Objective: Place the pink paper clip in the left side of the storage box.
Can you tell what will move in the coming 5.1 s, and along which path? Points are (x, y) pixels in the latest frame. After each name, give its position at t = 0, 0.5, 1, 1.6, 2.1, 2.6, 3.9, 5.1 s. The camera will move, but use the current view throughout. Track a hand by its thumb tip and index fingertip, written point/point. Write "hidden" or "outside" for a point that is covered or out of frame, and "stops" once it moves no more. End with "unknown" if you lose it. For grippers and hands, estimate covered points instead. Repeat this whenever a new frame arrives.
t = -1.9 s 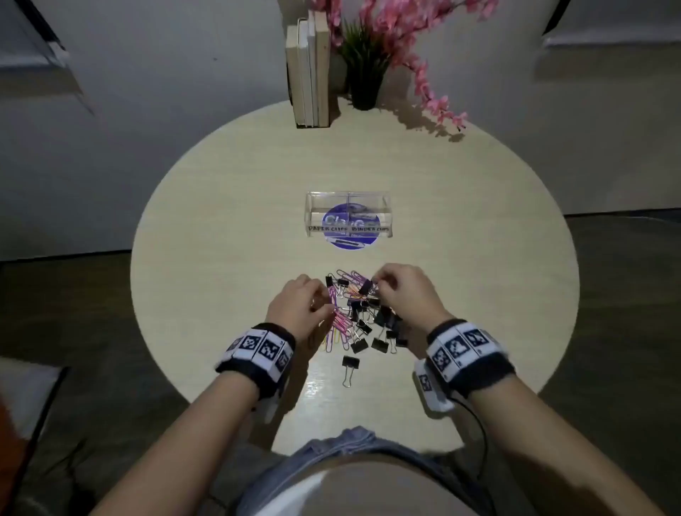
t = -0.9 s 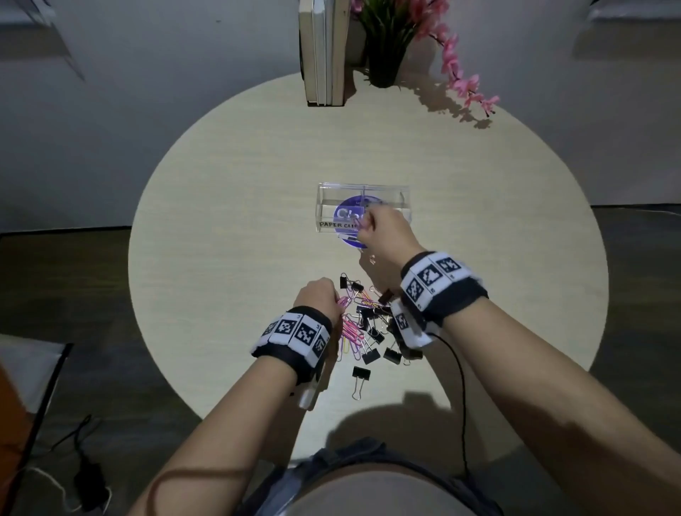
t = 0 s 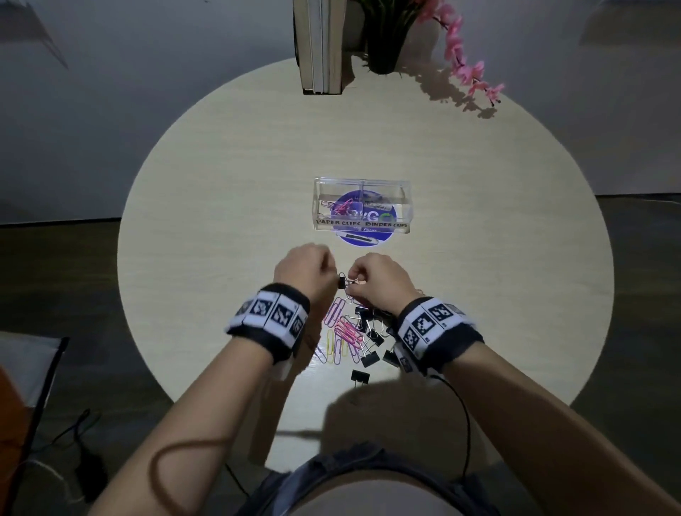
left hand: (337, 269)/(333, 268) (332, 308)/(321, 290) (327, 305)/(332, 301) (325, 212)/(327, 211) (329, 278)/(334, 275) (314, 360)/(312, 352) (332, 345)/(332, 340) (355, 315)/(356, 302)
right hand: (349, 285)/(350, 282) (368, 282)/(371, 284) (360, 293)/(363, 284) (372, 197)/(355, 198) (344, 284)/(346, 275) (349, 279)/(356, 276) (343, 187)/(343, 196) (384, 284)/(377, 274)

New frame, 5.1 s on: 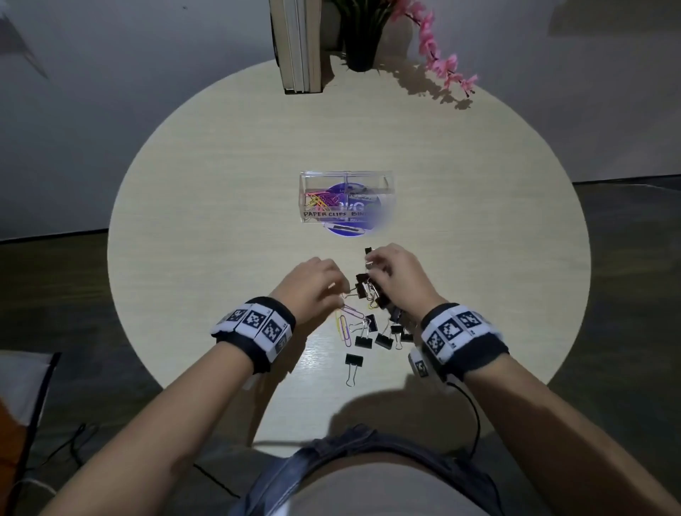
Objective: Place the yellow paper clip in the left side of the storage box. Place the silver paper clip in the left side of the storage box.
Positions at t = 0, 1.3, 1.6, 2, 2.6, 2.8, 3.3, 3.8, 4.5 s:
black binder clip: hidden hidden (380, 255) (380, 255) (380, 255) (380, 255) (380, 255) (380, 255) (396, 242)
pink paper clip: hidden (395, 274) (396, 274) (399, 272) (396, 280) (391, 292) (358, 188) hidden hidden
yellow paper clip: hidden (393, 295) (393, 295) (393, 295) (358, 244) (346, 225) (317, 187) hidden hidden
left hand: (346, 301)/(347, 289) (391, 272)/(386, 264) (350, 268)/(354, 261) (345, 293)/(350, 292) (374, 295)/(367, 290) (343, 229)/(340, 230) (314, 207)/(323, 190) (313, 283)/(337, 268) (330, 253)/(338, 254)
right hand: (372, 269)/(365, 260) (408, 285)/(403, 278) (418, 282)/(414, 285) (404, 276)/(410, 280) (386, 309)/(398, 294) (391, 301)/(395, 303) (358, 193)/(364, 193) (370, 216)/(357, 219) (406, 241)/(391, 243)

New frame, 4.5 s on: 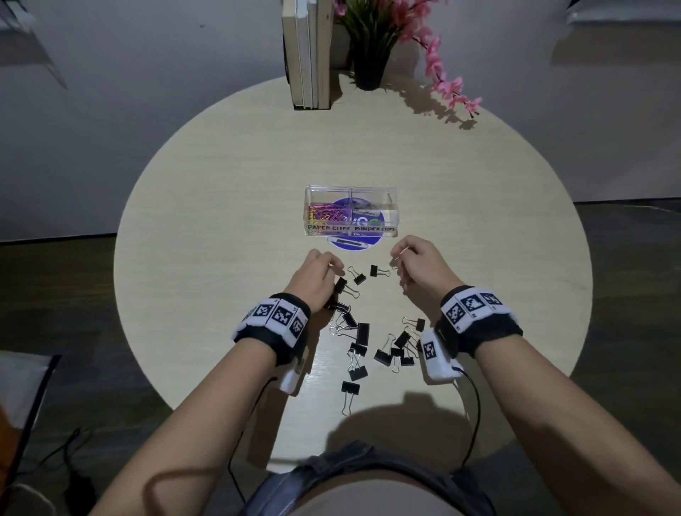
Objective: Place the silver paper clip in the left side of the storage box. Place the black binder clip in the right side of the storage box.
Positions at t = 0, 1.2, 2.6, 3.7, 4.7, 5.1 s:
black binder clip: (363, 333) (363, 333) (363, 333) (363, 333) (399, 281) hidden
black binder clip: hidden hidden hidden (277, 325) (349, 319) (354, 303)
left hand: (332, 267)/(340, 268) (377, 232)/(384, 221) (329, 300)/(326, 297) (287, 338)/(288, 315) (353, 326)/(349, 319) (356, 306)/(356, 299)
right hand: (408, 257)/(393, 258) (428, 283)/(414, 287) (391, 239)/(394, 237) (347, 305)/(328, 305) (394, 293)/(399, 291) (385, 203)/(384, 188)

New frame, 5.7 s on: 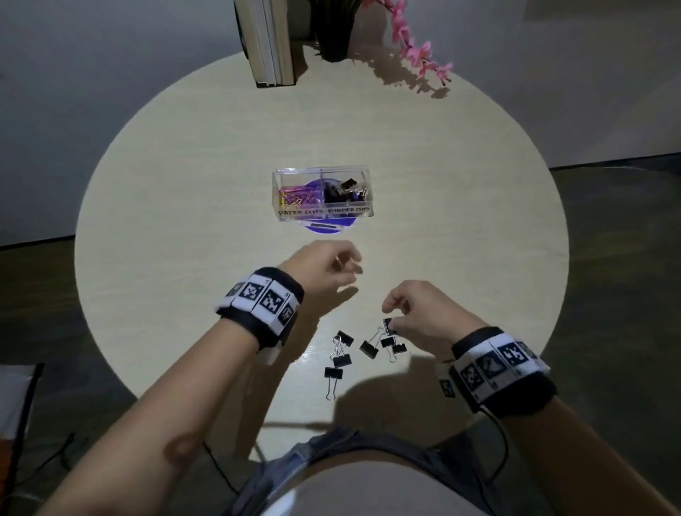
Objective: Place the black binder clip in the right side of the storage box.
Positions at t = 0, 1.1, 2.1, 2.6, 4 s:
black binder clip: (333, 375) (333, 375) (333, 375) (333, 375) (351, 229)
black binder clip: (399, 348) (399, 348) (399, 348) (389, 313) hidden
black binder clip: (368, 349) (368, 349) (352, 170) hidden hidden
black binder clip: (342, 361) (339, 323) hidden hidden hidden
black binder clip: (344, 338) (320, 312) (320, 250) (357, 188) hidden
black binder clip: (389, 326) (405, 331) hidden hidden hidden
left hand: (357, 278)/(359, 266) (316, 290)/(326, 287) (324, 255)/(316, 251) (370, 193)/(357, 171) (190, 469)/(199, 465)
right hand: (391, 323)/(385, 311) (396, 328)/(407, 329) (337, 190)/(346, 165) (400, 307)/(392, 310) (349, 236)/(348, 235)

